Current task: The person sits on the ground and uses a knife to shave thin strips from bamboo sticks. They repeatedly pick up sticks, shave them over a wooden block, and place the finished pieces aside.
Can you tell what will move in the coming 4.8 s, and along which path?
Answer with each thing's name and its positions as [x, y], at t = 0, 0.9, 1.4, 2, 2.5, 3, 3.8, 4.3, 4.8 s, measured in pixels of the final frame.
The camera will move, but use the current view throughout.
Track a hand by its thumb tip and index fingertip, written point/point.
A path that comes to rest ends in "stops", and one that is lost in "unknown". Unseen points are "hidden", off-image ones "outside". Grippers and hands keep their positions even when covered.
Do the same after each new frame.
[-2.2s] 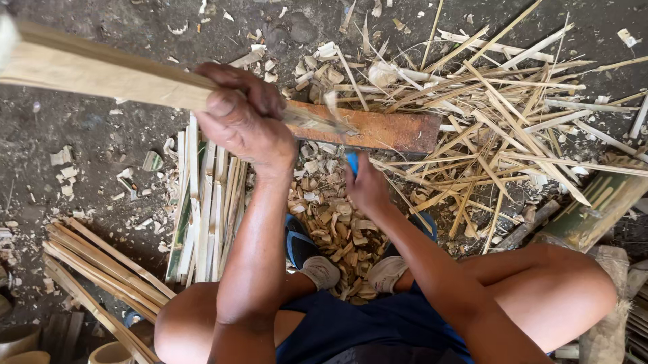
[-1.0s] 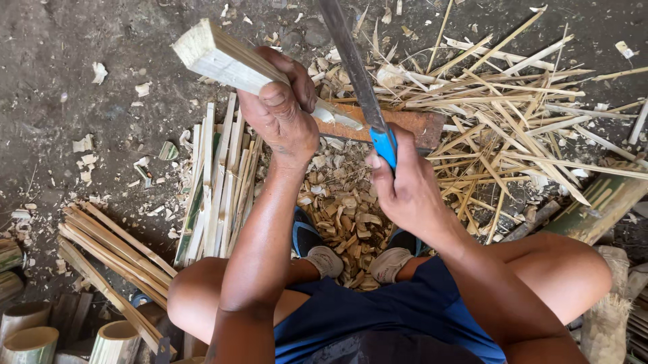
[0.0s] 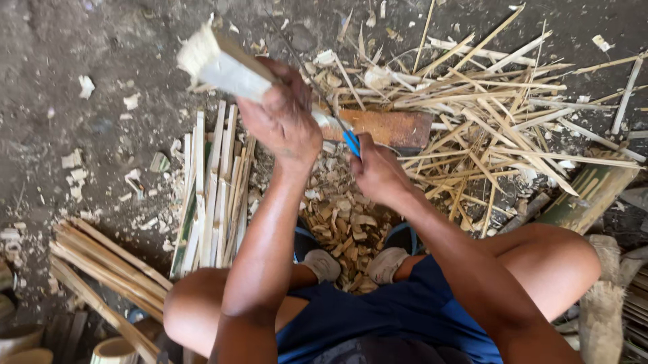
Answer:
knife with blue handle: [332, 113] [315, 129] [342, 137] [363, 155] [355, 119] [347, 94] [345, 123] [338, 123] [347, 121]
split bamboo stick: [273, 91] [219, 62] [217, 68] [216, 84] [257, 43] [283, 43] [297, 54] [285, 65] [285, 66]
left hand: [274, 112]/[289, 76] [225, 78]/[249, 65] [212, 69]/[238, 58] [207, 77]/[234, 71] [231, 4]/outside [292, 41]/outside [298, 44]/outside [288, 65]/[276, 32] [305, 70]/[298, 63]
right hand: [356, 160]/[358, 149] [336, 157]/[339, 149] [348, 162]/[355, 153] [370, 176]/[377, 167] [373, 169]/[379, 159] [378, 155]/[379, 142] [359, 157]/[362, 147] stops

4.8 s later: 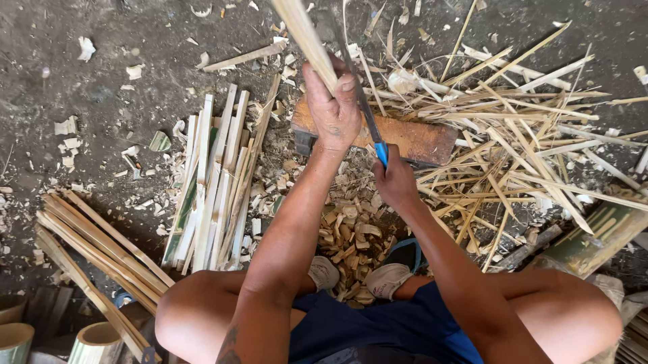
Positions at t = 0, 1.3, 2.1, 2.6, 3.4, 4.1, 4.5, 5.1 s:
knife with blue handle: [371, 123] [373, 150] [390, 147] [379, 135] [336, 148] [386, 150] [363, 126] [362, 130]
split bamboo stick: [324, 69] [334, 63] [330, 41] [304, 73] [241, 101] [237, 111] [279, 106] [255, 108]
left hand: [347, 77]/[337, 65] [351, 49]/[340, 44] [336, 55]/[329, 50] [303, 51]/[306, 24] [252, 115]/[274, 99] [221, 118]/[255, 91] [280, 115]/[302, 93] [253, 126]/[281, 113]
right hand: [378, 164]/[385, 156] [377, 178]/[386, 172] [391, 192]/[395, 194] [389, 191]/[391, 184] [361, 183]/[366, 169] [391, 179]/[402, 162] [374, 182]/[378, 173] [366, 166]/[376, 160]

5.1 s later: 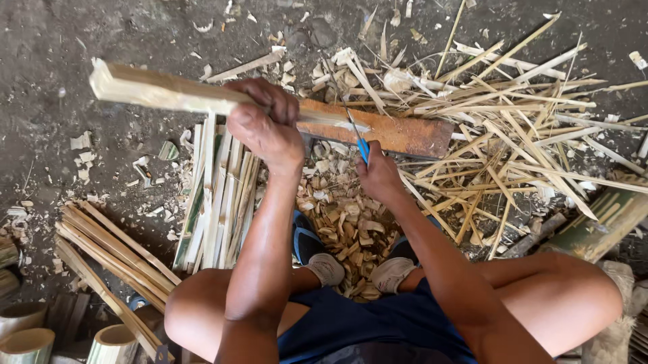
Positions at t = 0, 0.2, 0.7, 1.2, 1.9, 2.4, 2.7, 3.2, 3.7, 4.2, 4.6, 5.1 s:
knife with blue handle: [354, 126] [352, 122] [375, 121] [376, 139] [358, 129] [360, 117] [362, 135] [381, 147] [372, 148] [353, 157] [306, 164] [218, 235]
split bamboo stick: [243, 104] [247, 101] [260, 64] [228, 88] [287, 99] [285, 76] [294, 75] [285, 72] [277, 70] [282, 124] [176, 145] [116, 272]
left hand: [241, 120]/[268, 109] [244, 114]/[271, 101] [258, 79]/[288, 74] [231, 91]/[254, 71] [314, 81]/[299, 61] [316, 81]/[317, 63] [311, 69]/[312, 51] [307, 70]/[308, 59] [342, 112]/[328, 94] [307, 124]/[306, 118] [204, 116]/[209, 121] [169, 248]/[156, 250]
right hand: [359, 161]/[369, 155] [355, 169]/[360, 167] [371, 157]/[372, 159] [380, 178]/[387, 174] [370, 170]/[375, 159] [373, 168]/[378, 159] [370, 166]/[376, 159] [386, 179]/[393, 171] [381, 189]/[388, 186] [368, 199]/[372, 198] [333, 202]/[337, 198] [260, 250]/[261, 241]

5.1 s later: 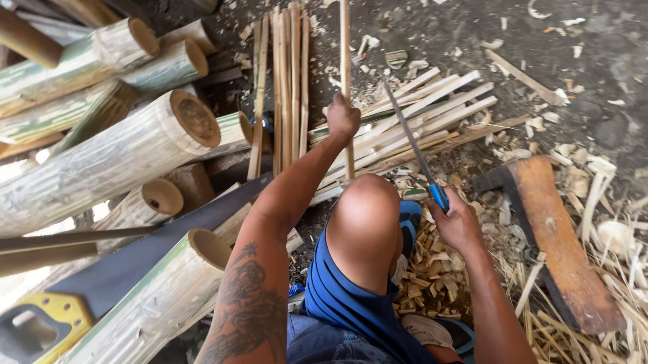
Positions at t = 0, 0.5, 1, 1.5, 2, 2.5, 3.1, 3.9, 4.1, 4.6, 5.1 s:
knife with blue handle: [419, 157] [381, 158] [433, 162] [499, 153] [608, 224] outside outside [611, 255] [600, 240] [585, 232] [584, 234]
split bamboo stick: [346, 91] [301, 113] [359, 86] stops
split bamboo stick: hidden [403, 121] [403, 121] [421, 101] outside outside outside outside outside outside outside
left hand: [353, 109]/[344, 99] [309, 141]/[316, 128] [374, 157]/[383, 142] [397, 131]/[405, 111] outside outside outside outside outside outside outside
right hand: [431, 203]/[435, 198] [396, 200]/[403, 197] [430, 208]/[432, 209] [467, 207]/[469, 206] [544, 268]/[548, 264] [608, 344]/[624, 335] outside [579, 278]/[603, 278] [576, 267]/[593, 263] [563, 256]/[571, 253] [564, 259]/[583, 260]

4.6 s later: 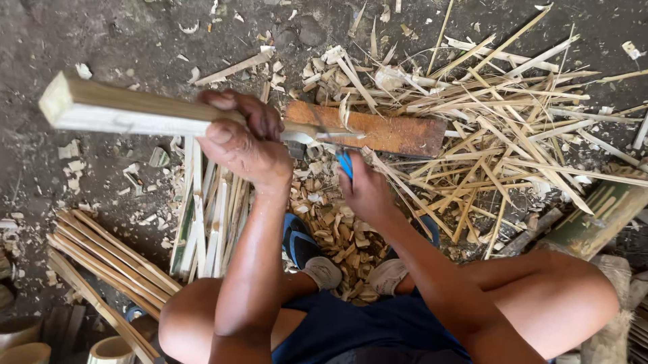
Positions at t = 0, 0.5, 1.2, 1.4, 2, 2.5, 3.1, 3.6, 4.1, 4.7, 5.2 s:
knife with blue handle: [336, 147] [339, 147] [377, 150] [376, 147] [360, 128] [366, 117] [349, 131] [362, 146] [328, 137] [372, 151] [347, 135]
split bamboo stick: [218, 121] [219, 117] [254, 122] [263, 101] [277, 108] [269, 114] [290, 100] [245, 85] [209, 84] [224, 77] [282, 76]
left hand: [220, 137]/[241, 105] [218, 122]/[238, 94] [225, 147]/[256, 97] [244, 108]/[222, 73] [288, 123]/[265, 91] [280, 115]/[260, 89] [295, 108]/[298, 88] [240, 82]/[238, 58] [218, 89]/[213, 62] [181, 63]/[146, 22] [274, 93]/[204, 17]
right hand: [349, 172]/[352, 163] [353, 171]/[360, 157] [381, 189]/[389, 188] [380, 188]/[388, 179] [381, 183]/[384, 169] [371, 169]/[380, 150] [365, 169]/[368, 158] [371, 186]/[378, 177] [346, 157]/[349, 150] [379, 189]/[389, 182] [366, 179]/[367, 161]

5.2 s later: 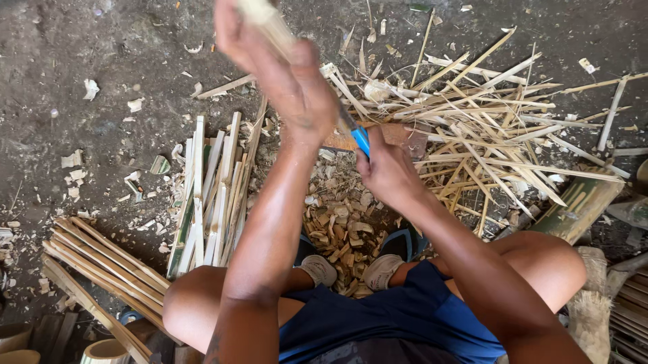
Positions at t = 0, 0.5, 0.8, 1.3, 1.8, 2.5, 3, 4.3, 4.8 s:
knife with blue handle: [346, 117] [368, 115] [359, 97] [373, 124] [373, 140] [365, 124] [369, 142] [375, 148] [337, 129]
split bamboo stick: [294, 56] [307, 58] [319, 49] [349, 46] [359, 49] [316, 55] [328, 58] [304, 63] [264, 88]
left hand: [291, 55]/outside [310, 51]/outside [325, 46]/outside [360, 24]/outside [377, 44]/[352, 2] [327, 57]/[335, 62] [331, 49]/[338, 45] [330, 95]/[324, 85] [256, 90]/[278, 81]
right hand: [364, 157]/[365, 142] [372, 147]/[374, 139] [373, 145]/[368, 147] [377, 146]/[379, 143] [379, 162]/[384, 160] [372, 149]/[375, 155] [372, 164]/[379, 163] [380, 190]/[385, 185] [354, 174]/[357, 151]

